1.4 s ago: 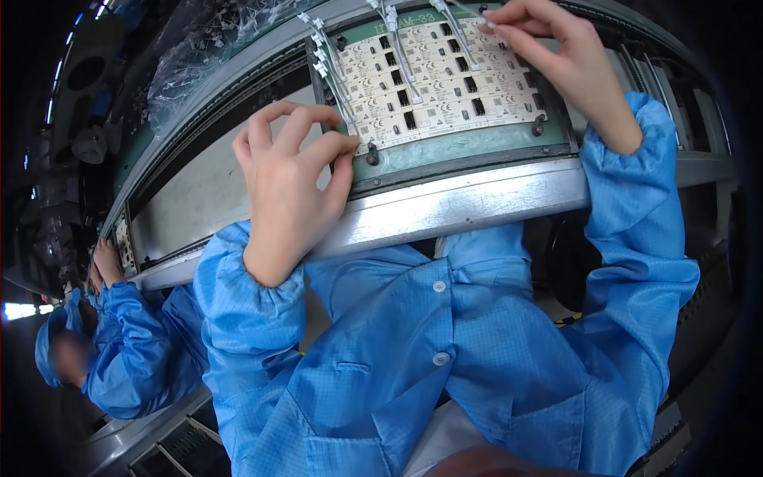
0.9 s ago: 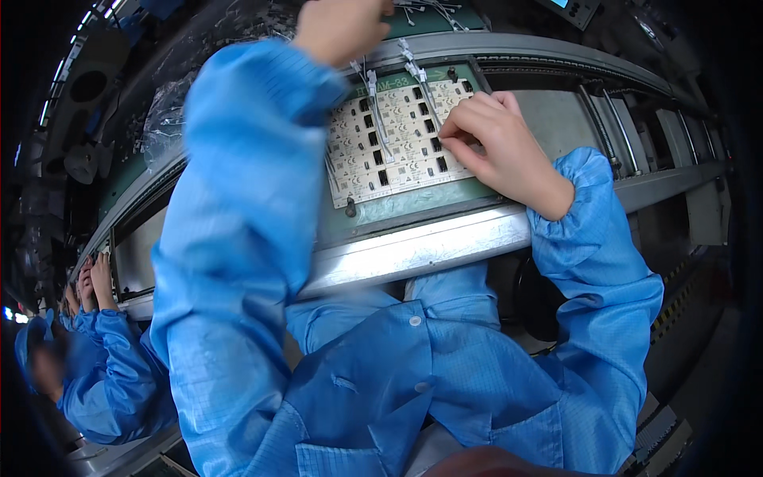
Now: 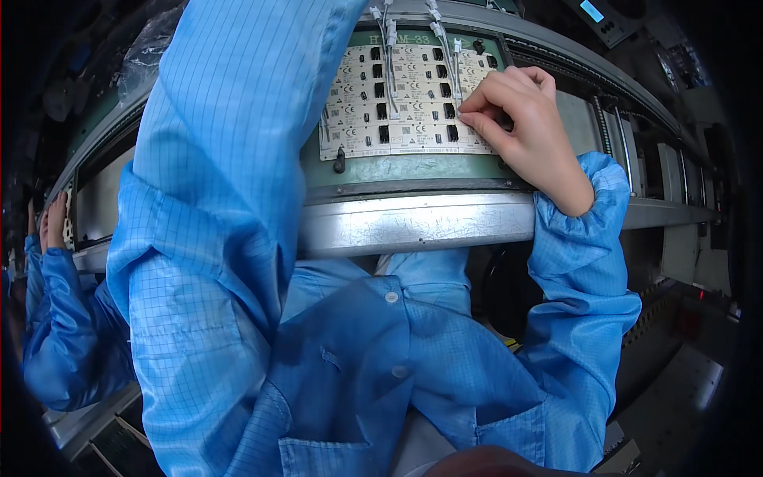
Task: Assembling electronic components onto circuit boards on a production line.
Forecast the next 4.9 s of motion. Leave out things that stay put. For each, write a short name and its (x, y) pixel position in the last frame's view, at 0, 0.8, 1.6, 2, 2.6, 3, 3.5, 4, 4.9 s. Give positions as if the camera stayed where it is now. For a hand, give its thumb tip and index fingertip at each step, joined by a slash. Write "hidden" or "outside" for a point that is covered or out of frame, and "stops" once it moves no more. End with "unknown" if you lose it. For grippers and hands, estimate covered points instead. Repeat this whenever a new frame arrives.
grey wire with white connector: (458, 74) (485, 92) stops
left hand: outside (440, 133)/(439, 129) (423, 154)/(446, 141) outside (469, 27)/(474, 24) (474, 34)/(488, 34) (457, 30)/(487, 30) (376, 13)/outside (416, 32)/(437, 29)
right hand: (469, 114)/(473, 111) (516, 6)/outside (545, 1)/outside (544, 11)/(529, 8) (553, 13)/(541, 11) (548, 8)/(536, 6) (549, 7)/(537, 3) (551, 10)/(539, 4) (553, 14)/(540, 8)

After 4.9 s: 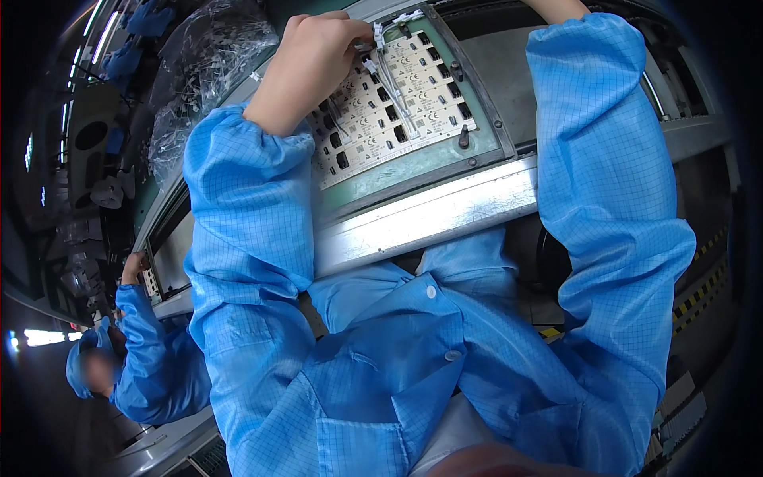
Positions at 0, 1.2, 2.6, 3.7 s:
grey wire with white connector: hidden (279, 62) (314, 70) (303, 70)
left hand: (349, 44)/(365, 31) (281, 68)/(272, 63) (307, 74)/(306, 61) (282, 91)/(287, 71)

